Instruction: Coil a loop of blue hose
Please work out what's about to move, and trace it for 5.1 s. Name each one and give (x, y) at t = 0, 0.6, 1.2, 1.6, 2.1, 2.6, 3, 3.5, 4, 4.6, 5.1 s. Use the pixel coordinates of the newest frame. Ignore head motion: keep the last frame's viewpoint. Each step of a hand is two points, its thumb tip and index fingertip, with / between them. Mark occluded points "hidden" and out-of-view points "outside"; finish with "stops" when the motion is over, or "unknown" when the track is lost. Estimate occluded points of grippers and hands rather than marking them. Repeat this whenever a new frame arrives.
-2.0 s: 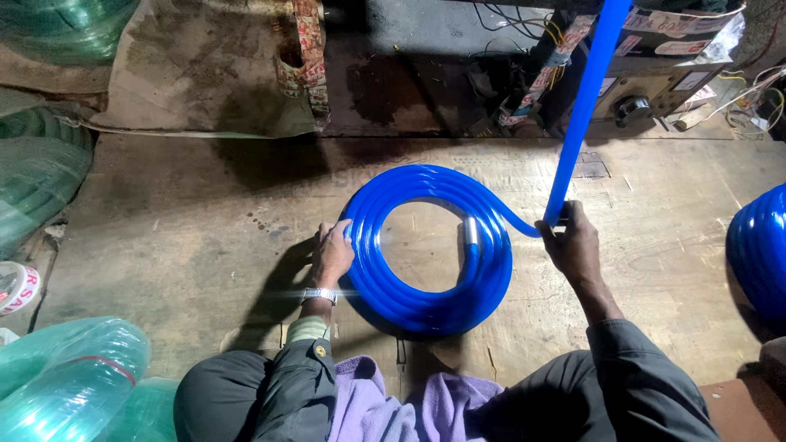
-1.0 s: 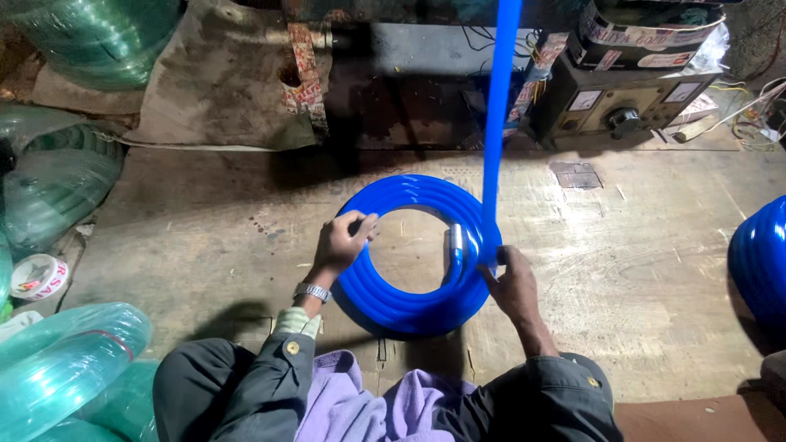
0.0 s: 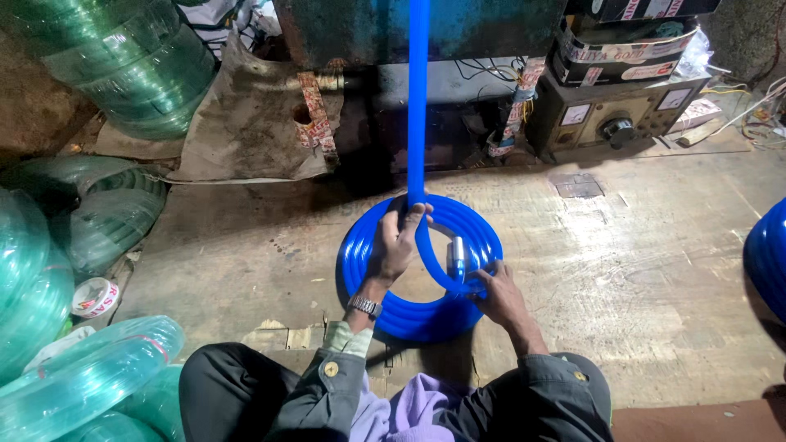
left hand: (419, 208)/(424, 208) (412, 243)/(426, 235) (411, 270)/(426, 261) (409, 275)/(423, 266) (408, 281)/(422, 274) (403, 286)/(416, 281) (403, 290)/(415, 290) (373, 222)/(363, 220) (340, 267)/(350, 266) (345, 268)/(355, 269) (351, 268)/(356, 275)
right hand: (470, 301)/(467, 280) (484, 307)/(483, 279) (500, 283)/(514, 273) (503, 281)/(519, 271) (489, 301)/(508, 288) (484, 304)/(504, 287) (478, 306)/(501, 288) (475, 310)/(499, 286) stops

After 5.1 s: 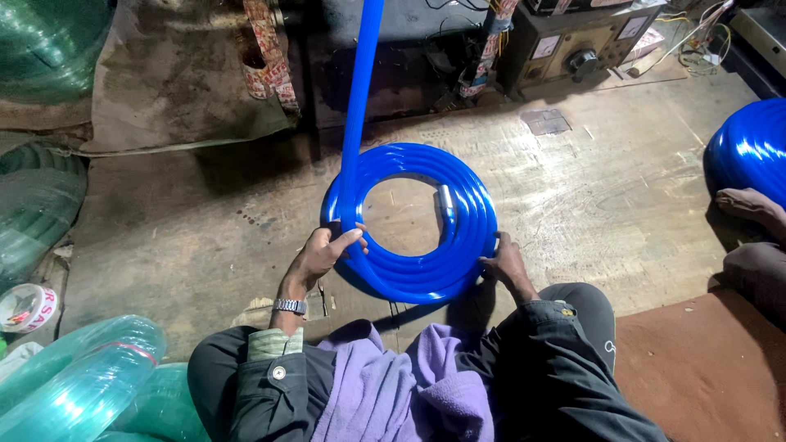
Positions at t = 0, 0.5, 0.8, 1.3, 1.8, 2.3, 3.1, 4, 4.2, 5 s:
left hand: (366, 231)/(368, 238) (366, 236)/(361, 250) (360, 242)/(356, 240) (355, 244)/(347, 229) (344, 232)/(328, 227) (331, 224)/(312, 214) (329, 225)/(312, 202) (334, 235)/(333, 218) stops
right hand: (473, 259)/(493, 233) (473, 261)/(492, 235) (478, 261)/(492, 239) (439, 307)/(434, 293) (432, 306)/(432, 290) (419, 304)/(410, 300) (415, 307)/(402, 300) stops

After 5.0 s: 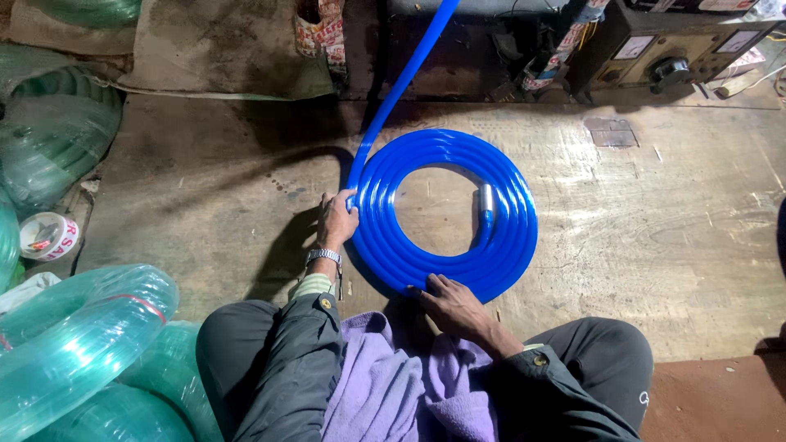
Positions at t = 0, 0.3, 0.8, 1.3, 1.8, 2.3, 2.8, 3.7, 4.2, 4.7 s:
right hand: (425, 307)/(418, 297) (425, 254)/(425, 240) (464, 29)/outside (451, 21)/(461, 17) (527, 47)/(537, 44) (508, 75)/(514, 66) (503, 94)/(511, 77) (521, 109)/(524, 98) (517, 117)/(524, 106) (520, 116)/(529, 117)

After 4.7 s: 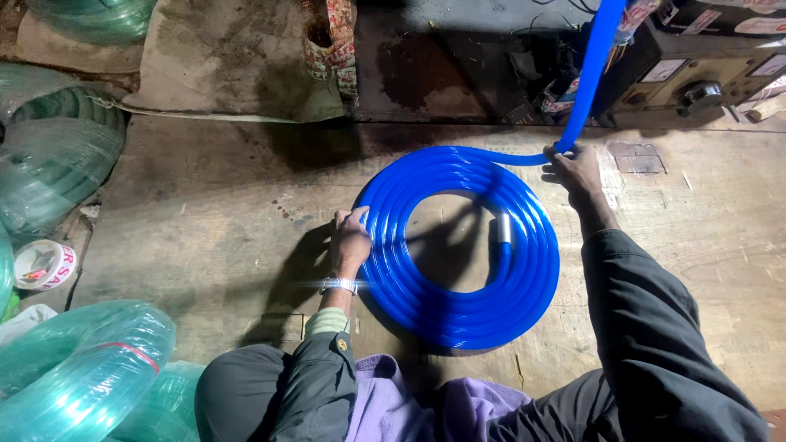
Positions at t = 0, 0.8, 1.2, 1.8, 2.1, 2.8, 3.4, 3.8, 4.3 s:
blue hose with metal end: (454, 171) (458, 169) (459, 170) (464, 173) (468, 176) (476, 180) (479, 179) (497, 184) (540, 202)
left hand: (359, 232)/(368, 211) (358, 228)/(367, 207) (361, 231)/(363, 210) (359, 237)/(360, 216) (365, 245)/(363, 221) (371, 263)/(362, 231) (381, 269)/(368, 237) (498, 189)/(492, 166) (608, 177)/(578, 153)
right hand: (545, 146)/(554, 146) (575, 151)/(585, 140) (585, 169)/(598, 155) (570, 187)/(583, 173) (588, 178)/(601, 159) (590, 243)/(610, 233) (561, 254)/(585, 244) (545, 268)/(556, 254) (540, 280)/(543, 261)

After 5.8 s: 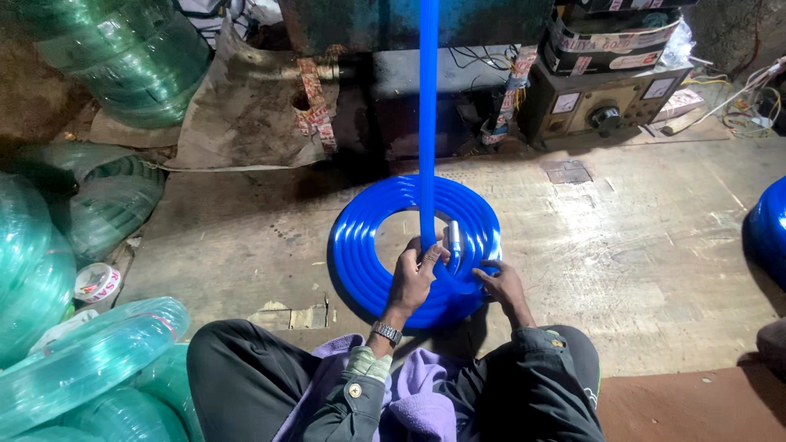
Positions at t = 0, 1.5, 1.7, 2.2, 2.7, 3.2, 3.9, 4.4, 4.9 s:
blue hose with metal end: (420, 193) (418, 189) (418, 188) (417, 187) (416, 187) (413, 187) (397, 187) (397, 185) (408, 187)
left hand: (437, 243)/(442, 237) (376, 201)/(397, 198) (372, 204)/(394, 205) (383, 214)/(389, 225) (382, 212)/(384, 236) (375, 217)/(379, 218) (331, 228)/(345, 230) (346, 223)/(345, 228) (353, 239)/(343, 245)
right hand: (470, 266)/(481, 262) (505, 254)/(522, 247) (510, 243)/(527, 249) (505, 247)/(515, 252) (497, 266)/(511, 256) (498, 260)/(509, 247) (485, 271)/(500, 258) (458, 299)/(469, 291) (452, 327)/(448, 307)

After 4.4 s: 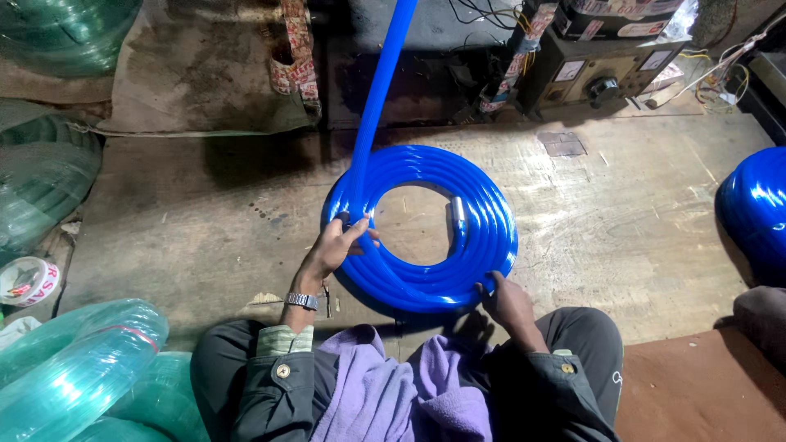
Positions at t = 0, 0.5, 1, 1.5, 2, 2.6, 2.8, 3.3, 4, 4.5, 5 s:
blue hose with metal end: (415, 165) (424, 166) (430, 167) (429, 168) (431, 168) (433, 168) (431, 167) stops
left hand: (374, 215)/(361, 215) (371, 228)/(353, 233) (366, 227)/(350, 227) (368, 235)/(348, 231) (359, 245)/(333, 231) (351, 244)/(329, 223) (349, 228)/(332, 224) (341, 231)/(325, 224) (339, 234)/(337, 206) stops
right hand: (474, 285)/(482, 275) (467, 313)/(463, 294) (472, 316)/(467, 293) (470, 314)/(464, 298) (460, 320)/(454, 305) (431, 318)/(425, 308) (427, 319)/(421, 309) (424, 322)/(410, 302) (419, 319)/(407, 299) stops

